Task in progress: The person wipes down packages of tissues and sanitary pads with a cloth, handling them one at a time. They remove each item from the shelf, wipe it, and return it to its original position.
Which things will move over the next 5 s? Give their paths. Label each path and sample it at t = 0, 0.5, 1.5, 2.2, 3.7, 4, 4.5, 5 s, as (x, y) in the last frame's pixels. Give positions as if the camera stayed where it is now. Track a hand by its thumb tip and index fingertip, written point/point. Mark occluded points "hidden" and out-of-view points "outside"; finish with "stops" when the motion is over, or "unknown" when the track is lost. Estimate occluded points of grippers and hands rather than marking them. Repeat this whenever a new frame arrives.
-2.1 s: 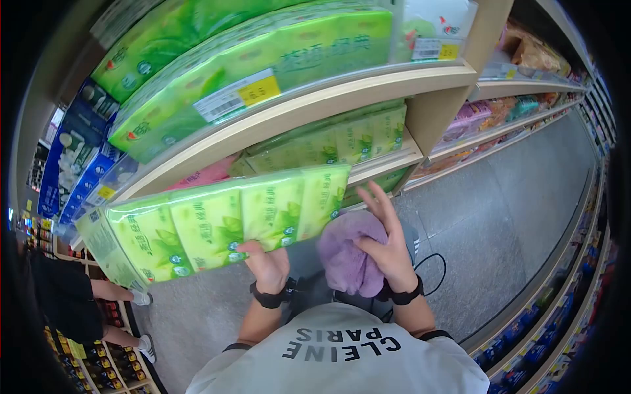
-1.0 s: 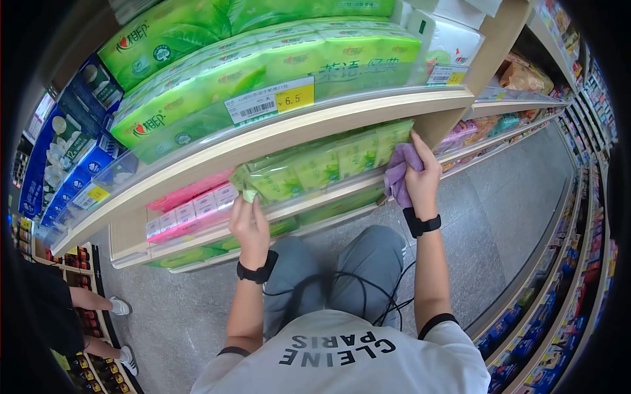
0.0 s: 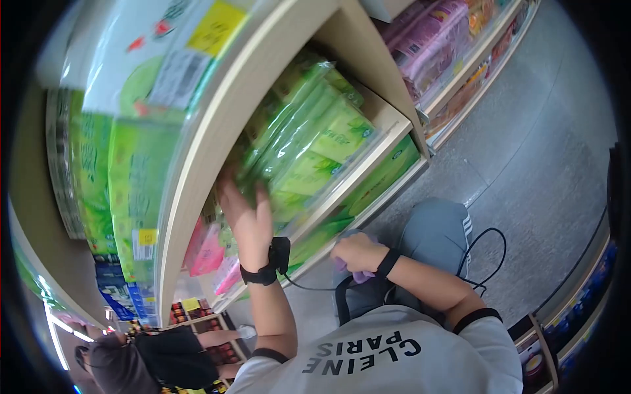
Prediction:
purple cloth: (355, 262) (369, 230) (344, 233) (305, 314) hidden (317, 308) (306, 328) (275, 326)
long green tissue pack: hidden (266, 112) (312, 311) (287, 280) (256, 301) (232, 314) (262, 290) (241, 296)
left hand: (259, 187)/(231, 167) (252, 161)/(227, 136) (276, 323)/(271, 318) (305, 324)/(285, 265) (230, 341)/(237, 292) (223, 335)/(227, 287) (266, 298)/(243, 281) (238, 336)/(245, 282)
right hand: (347, 265)/(340, 265) (357, 240)/(349, 239) (342, 235)/(331, 230) (288, 316)/(294, 267) (362, 320)/(349, 307) (307, 317)/(307, 291) (301, 336)/(289, 308) (292, 353)/(267, 334)

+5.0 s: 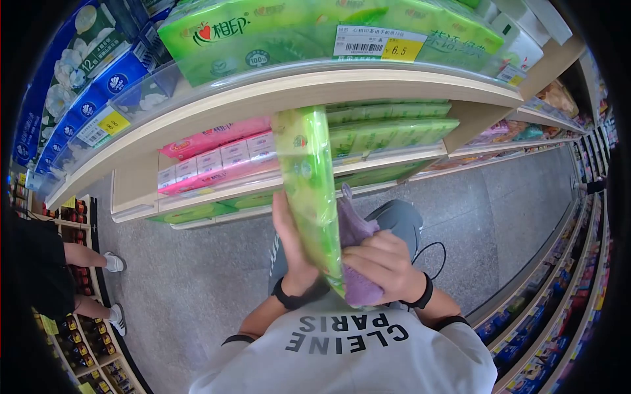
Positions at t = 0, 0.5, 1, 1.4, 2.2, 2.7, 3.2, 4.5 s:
purple cloth: (357, 246) (354, 254) (373, 228) (403, 290) (380, 216) (380, 231) (379, 243) (522, 389)
long green tissue pack: (311, 197) (295, 209) (332, 193) (432, 239) (416, 253) (399, 252) (407, 248) hidden
left hand: (303, 254)/(281, 186) (346, 289)/(339, 214) (344, 265)/(354, 218) (389, 284)/(416, 243) (386, 266)/(391, 229) (383, 246)/(386, 238) (385, 240)/(391, 232) outside/(554, 337)
right hand: (354, 288)/(347, 255) (343, 295)/(346, 276) (348, 268)/(365, 246) (407, 240)/(404, 227) (420, 241)/(404, 234) (435, 233)/(410, 226) (416, 252)/(413, 243) unknown

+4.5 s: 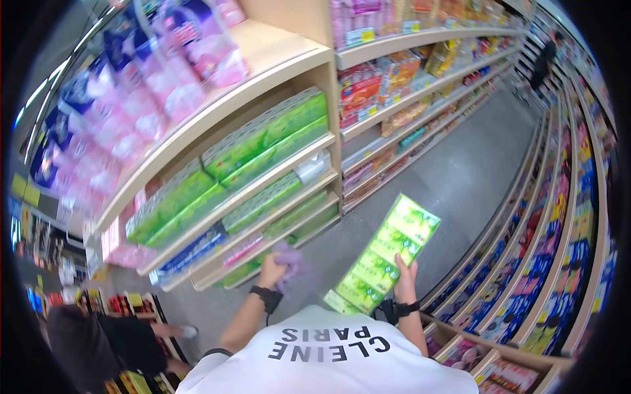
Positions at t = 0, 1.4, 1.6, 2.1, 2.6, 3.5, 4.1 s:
purple cloth: (291, 266) (347, 251) (332, 277) (330, 271) (385, 275) (382, 269) (367, 337)
long green tissue pack: (386, 256) (383, 255) (408, 241) (360, 289) (437, 232) (412, 238) (383, 263)
left hand: (287, 266)/(290, 257) (342, 283)/(328, 261) (279, 312)/(308, 290) (351, 291)/(308, 267) (406, 305)/(416, 281) (398, 298)/(390, 265) (382, 322)/(367, 283)
right hand: (397, 255)/(398, 249) (393, 280)/(391, 245) (407, 272)/(411, 227) (377, 319)/(368, 279) (460, 243)/(409, 218) (414, 253)/(404, 208) (428, 226)/(397, 221)

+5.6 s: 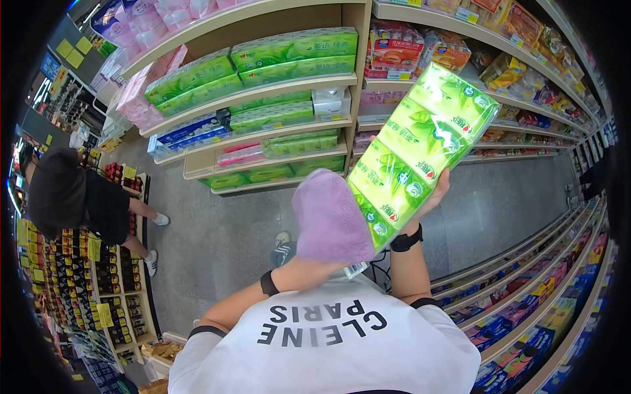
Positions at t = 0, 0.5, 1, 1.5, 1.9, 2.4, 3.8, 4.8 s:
purple cloth: (330, 219) (310, 118) (340, 213) (283, 208) (248, 204) (197, 178) (235, 162) (247, 163)
long green tissue pack: (412, 158) (353, 208) (433, 167) (308, 124) (244, 146) (210, 150) (320, 155) (282, 163)
left hand: (344, 265)/(356, 255) (338, 195)/(352, 162) (336, 261)/(363, 249) (276, 185)/(281, 159) (251, 162)/(248, 148) (205, 159)/(205, 148) (215, 160)/(224, 152) (256, 158)/(274, 149)
right hand: (450, 169)/(408, 128) (337, 231)/(333, 186) (464, 193)/(436, 148) (295, 178)/(322, 122) (261, 167)/(260, 134) (245, 164)/(252, 150) (337, 181)/(328, 159) (298, 167)/(294, 151)

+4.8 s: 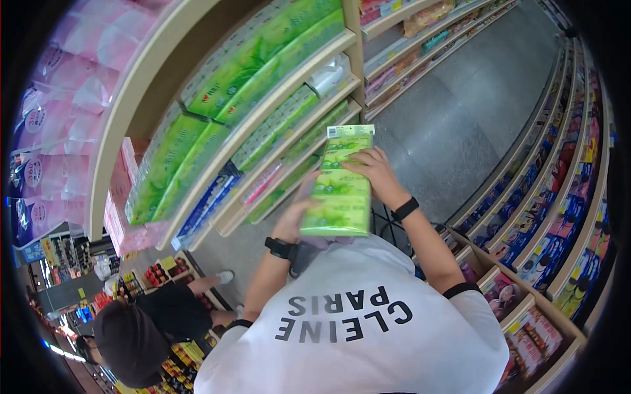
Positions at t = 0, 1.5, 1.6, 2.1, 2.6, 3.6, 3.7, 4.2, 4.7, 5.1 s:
purple cloth: (308, 212) (306, 211) (305, 216) (277, 219) (284, 230) (227, 237) (224, 235) (247, 245) (302, 263) (301, 263)
long green tissue pack: (342, 182) (410, 152) (411, 147) (347, 184) (359, 196) (316, 187) (311, 187) (319, 153) (317, 136) (308, 144)
left hand: (316, 201)/(321, 173) (294, 198)/(299, 185) (297, 200)/(300, 187) (267, 206)/(243, 173) (273, 214)/(263, 187) (205, 226)/(205, 219) (200, 225)/(201, 220) (229, 244)/(232, 241) (287, 269)/(289, 267) (290, 265)/(292, 265)
right hand: (361, 175)/(347, 162) (395, 181)/(406, 169) (397, 179)/(411, 167) (394, 193)/(386, 183) (382, 201)/(373, 194) (327, 188)/(320, 183) (323, 185)/(316, 181) (329, 149)/(326, 147) (322, 132)/(319, 130) (317, 137)/(313, 136)

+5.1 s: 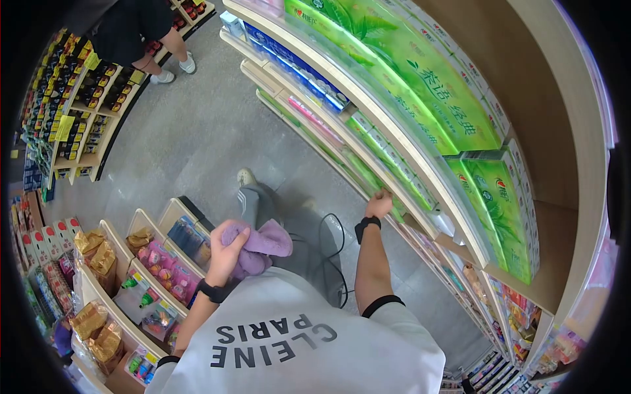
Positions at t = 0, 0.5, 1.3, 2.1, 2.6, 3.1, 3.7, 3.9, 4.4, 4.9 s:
purple cloth: (256, 246) (284, 233) (287, 226) (329, 180) (338, 176) (343, 178) (361, 209) (349, 211) (324, 190) hidden
long green tissue pack: (371, 183) (368, 222) (376, 334) (349, 268) (341, 258) (345, 253) (360, 253) (365, 260) (361, 234) (384, 194)
left hand: (248, 231)/(248, 231) (290, 220)/(287, 191) (302, 227)/(320, 212) (349, 184)/(363, 175) (357, 180)/(353, 175) (363, 176)/(362, 173) (339, 241)/(346, 231) (339, 243)/(343, 234) (342, 208)/(337, 193) (313, 174)/(305, 164)
right hand: (379, 195)/(380, 190) (386, 231)/(386, 224) (364, 343)/(379, 343) (338, 273)/(348, 268) (329, 262)/(341, 260) (333, 255)/(344, 253) (364, 252)/(363, 250) (374, 268)/(381, 266) (354, 244)/(356, 244) (396, 180)/(398, 180)

